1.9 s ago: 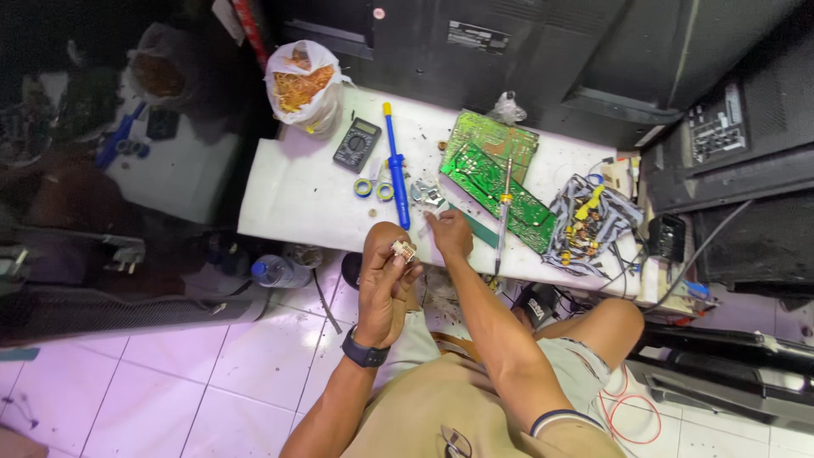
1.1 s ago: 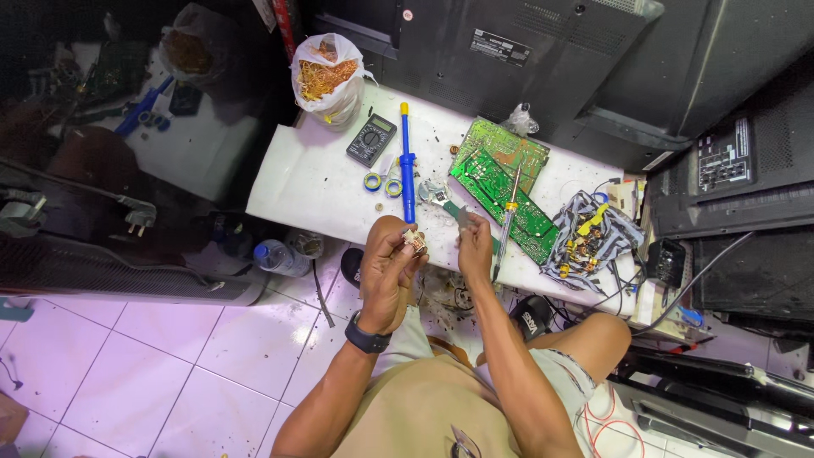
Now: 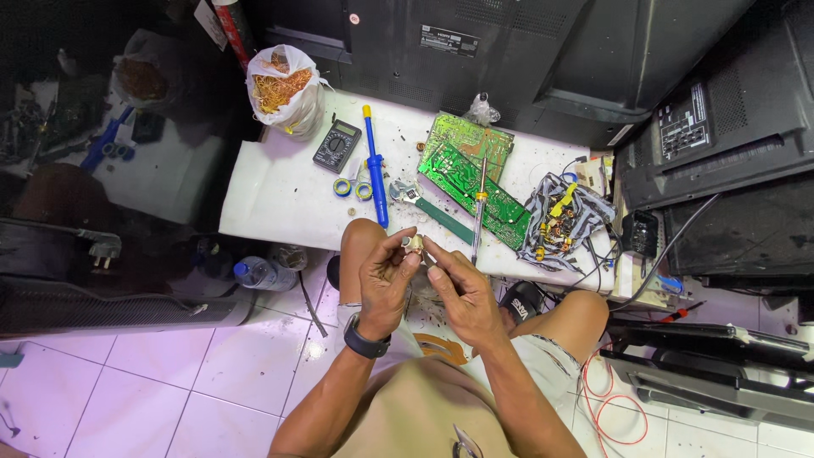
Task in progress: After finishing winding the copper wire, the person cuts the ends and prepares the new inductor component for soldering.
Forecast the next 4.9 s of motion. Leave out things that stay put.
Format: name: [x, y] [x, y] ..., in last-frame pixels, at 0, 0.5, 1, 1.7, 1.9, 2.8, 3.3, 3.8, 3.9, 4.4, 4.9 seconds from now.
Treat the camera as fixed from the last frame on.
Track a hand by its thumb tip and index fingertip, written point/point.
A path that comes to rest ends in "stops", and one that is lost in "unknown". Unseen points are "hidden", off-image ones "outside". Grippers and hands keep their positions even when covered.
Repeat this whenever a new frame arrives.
small cream transformer bobbin: [413, 244] [416, 248] [421, 251] [417, 258] [415, 259] [397, 247] [386, 233] [400, 235] [405, 235] [427, 237] [546, 235]
pale pink utility knife: [429, 258] hidden hidden hidden hidden hidden hidden hidden [421, 205] stops
left hand: [416, 256]/[411, 228] [417, 257]/[413, 234] [422, 259]/[419, 235] [407, 268]/[419, 238] [404, 268]/[419, 238] [373, 244]/[407, 239] [364, 229]/[394, 227] [390, 230]/[403, 229] [397, 232]/[408, 229] [421, 233]/[423, 226] [493, 245]/[495, 230]

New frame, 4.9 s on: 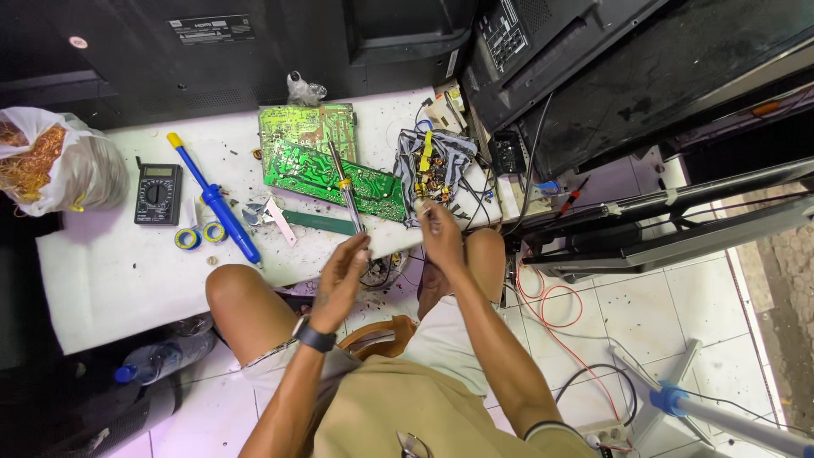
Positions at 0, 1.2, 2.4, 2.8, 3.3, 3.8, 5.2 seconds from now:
copper-wound toroidal inductor: hidden hidden [435, 170] [434, 171] [453, 161] [420, 256] [373, 312]
left hand: [361, 253]/[361, 232] [276, 283]/[273, 270] [288, 283]/[287, 277] [289, 283]/[288, 277] [287, 290]/[287, 283] [373, 287]/[371, 257] [372, 322]/[375, 293]
right hand: [420, 219]/[423, 202] [443, 172]/[442, 161] [434, 172]/[440, 173] [429, 174]/[434, 166] [452, 167]/[461, 152] [413, 268]/[433, 255] [395, 311]/[402, 312]

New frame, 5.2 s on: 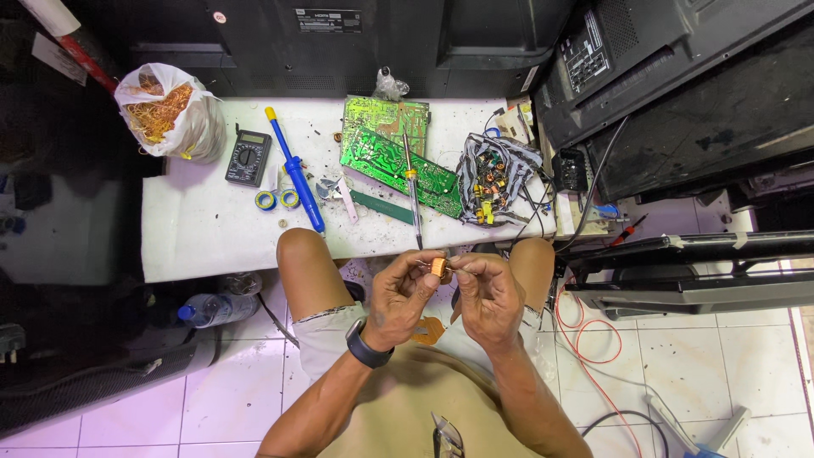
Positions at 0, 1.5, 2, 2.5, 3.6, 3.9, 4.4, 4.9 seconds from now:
left hand: [438, 275]/[442, 252] [453, 279]/[444, 257] [448, 277]/[429, 244] [450, 287]/[442, 263] [451, 289]/[446, 267] [451, 288]/[447, 269] [431, 276]/[433, 254] [418, 251]/[440, 253]
right hand: [460, 268]/[465, 271] [464, 260]/[463, 257] [462, 273]/[464, 268] [461, 273]/[464, 270] [459, 278]/[458, 277] [460, 278]/[457, 279] [444, 279]/[450, 279] [452, 267]/[450, 269]

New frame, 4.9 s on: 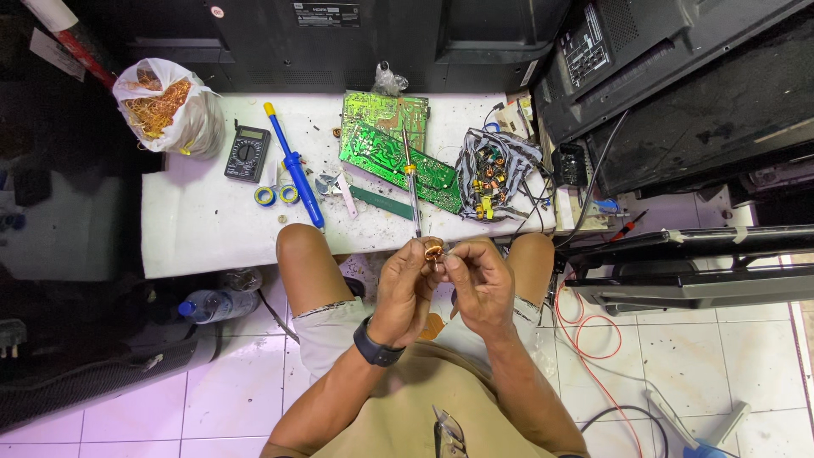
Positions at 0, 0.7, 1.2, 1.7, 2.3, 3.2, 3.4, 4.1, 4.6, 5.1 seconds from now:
copper-wound toroidal inductor: [432, 252] [438, 255] [440, 253] [445, 263] [446, 269] [444, 269] [443, 266] [441, 264] [441, 260] [445, 259]
left hand: [416, 244]/[439, 246] [423, 250]/[447, 242] [429, 255]/[440, 236] [450, 277]/[420, 234] [451, 273]/[442, 255] [452, 276]/[440, 257] [448, 271]/[437, 254] [451, 270]/[440, 254] [452, 270]/[419, 271] [452, 271]/[439, 245]

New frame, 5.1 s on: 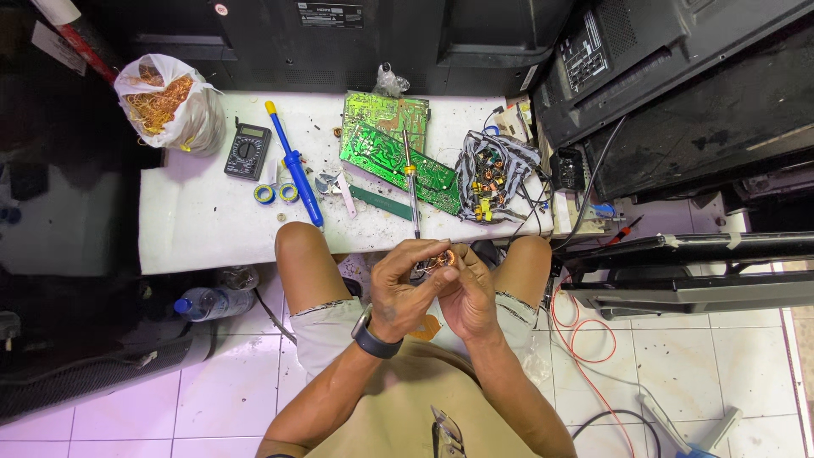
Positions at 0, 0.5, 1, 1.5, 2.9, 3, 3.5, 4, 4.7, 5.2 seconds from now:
copper-wound toroidal inductor: [448, 258] [448, 254] [447, 249] [430, 246] [426, 241] [424, 242] [435, 247] [439, 258] stops
left hand: [455, 270]/[443, 244] [456, 264]/[446, 242] [449, 260]/[443, 239] [416, 235]/[437, 237] [412, 243]/[424, 229] [413, 244]/[424, 229] [427, 250]/[436, 234] [446, 271]/[431, 245] [457, 269]/[432, 253] [450, 264]/[437, 243]
right hand: [458, 263]/[451, 261] [459, 262]/[452, 259] [457, 260]/[451, 259] [448, 248]/[447, 251] [441, 256]/[440, 252] [440, 257]/[436, 253] [447, 261]/[446, 259] [454, 263]/[454, 260] [448, 270]/[438, 258] [451, 260]/[449, 246]

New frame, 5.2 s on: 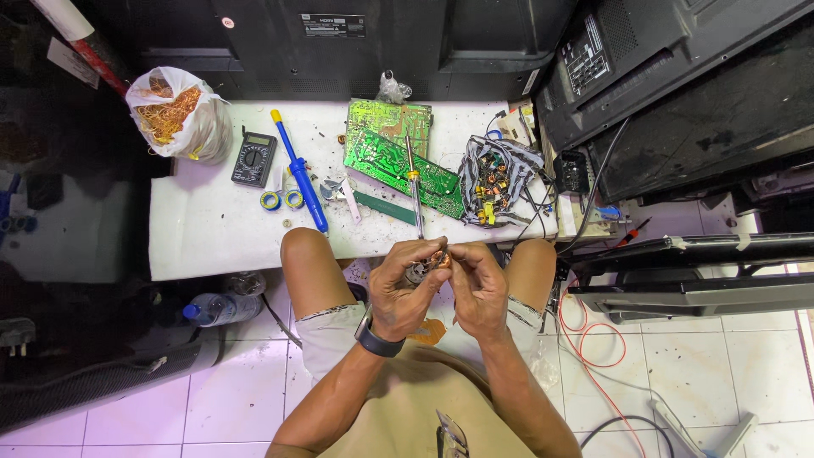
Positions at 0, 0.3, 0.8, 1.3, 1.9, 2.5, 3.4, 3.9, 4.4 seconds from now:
left hand: [448, 268]/[435, 247] [436, 262]/[440, 236] [426, 258]/[441, 232] [431, 263]/[435, 236] [437, 265]/[424, 239] [438, 268]/[418, 247] [429, 260]/[426, 244] [417, 255]/[425, 246] [416, 257]/[421, 257]
right hand: [450, 264]/[449, 250] [446, 267]/[450, 249] [439, 266]/[443, 258] [440, 265]/[447, 254] [444, 266]/[437, 251] [447, 268]/[436, 253] [435, 270]/[435, 269] [433, 268]/[433, 263] [432, 272]/[436, 262]

